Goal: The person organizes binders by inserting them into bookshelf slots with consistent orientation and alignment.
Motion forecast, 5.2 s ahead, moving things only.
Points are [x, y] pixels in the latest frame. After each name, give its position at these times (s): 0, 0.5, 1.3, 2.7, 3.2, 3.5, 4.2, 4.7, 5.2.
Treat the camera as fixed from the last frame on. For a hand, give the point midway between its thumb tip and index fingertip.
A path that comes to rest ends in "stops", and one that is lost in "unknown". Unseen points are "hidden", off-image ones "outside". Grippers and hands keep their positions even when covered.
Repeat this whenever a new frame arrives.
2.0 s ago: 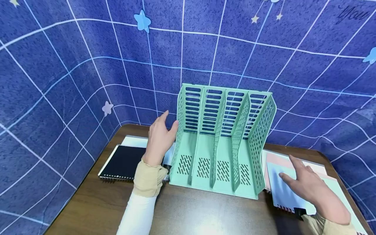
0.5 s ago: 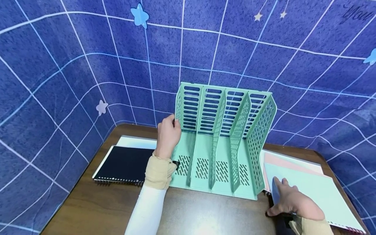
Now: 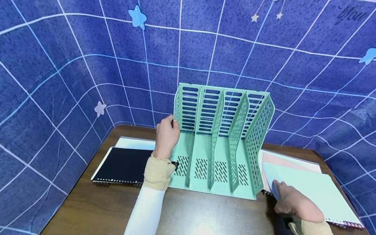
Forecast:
blue binder with red rings: hidden [313, 187] [311, 165] [327, 162] [328, 159] [313, 155] [278, 145] [261, 145] [254, 143]

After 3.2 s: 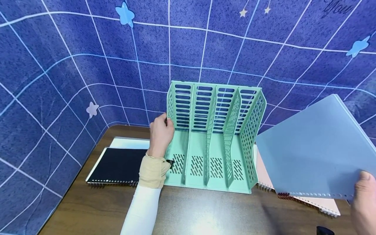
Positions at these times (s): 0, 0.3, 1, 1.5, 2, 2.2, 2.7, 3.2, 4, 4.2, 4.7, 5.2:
blue binder with red rings: [317, 151] [302, 148] [269, 139] [253, 140] [246, 139] [244, 139] [242, 138] [242, 137] [242, 135] stops

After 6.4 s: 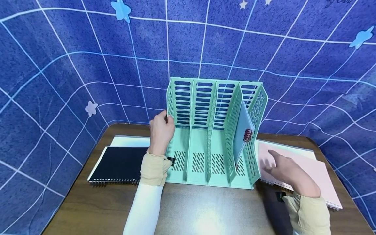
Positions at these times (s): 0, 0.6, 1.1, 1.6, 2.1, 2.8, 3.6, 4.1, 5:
pink binder with clear rings: [304, 167] [299, 168] [300, 167] [301, 167] [302, 167] [301, 168] [302, 167] [302, 166] [288, 156]
right hand: [263, 157] [259, 174] [258, 173] [259, 174] [260, 174] [259, 166] [261, 165] [263, 164] [278, 156]

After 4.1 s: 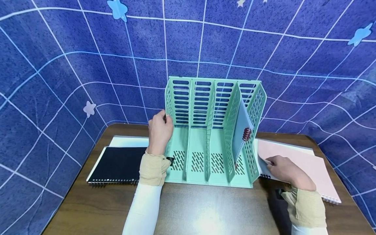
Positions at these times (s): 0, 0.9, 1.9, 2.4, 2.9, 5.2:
pink binder with clear rings: [300, 164] [283, 155] [298, 147] [300, 147] [299, 148] [301, 135]
right hand: [262, 163] [277, 155] [303, 143] [312, 140] [323, 138] [345, 141]

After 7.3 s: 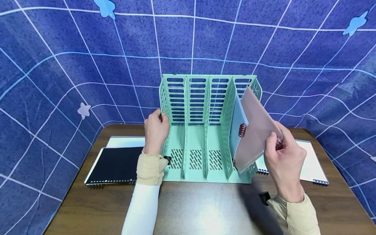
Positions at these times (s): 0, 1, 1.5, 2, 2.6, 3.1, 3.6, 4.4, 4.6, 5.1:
pink binder with clear rings: [254, 131] [250, 136] [247, 140] stops
right hand: [271, 128] [255, 130] [247, 143] [244, 159] [242, 164] [243, 161] [244, 156] [262, 145] [260, 150] [255, 158]

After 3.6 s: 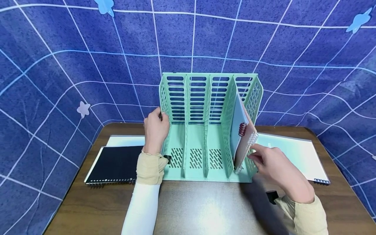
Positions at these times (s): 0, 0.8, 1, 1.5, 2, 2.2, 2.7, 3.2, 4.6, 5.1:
right hand: [245, 155] [263, 145] [260, 150] [256, 157] [256, 158] [257, 160] [256, 162] [257, 164] stops

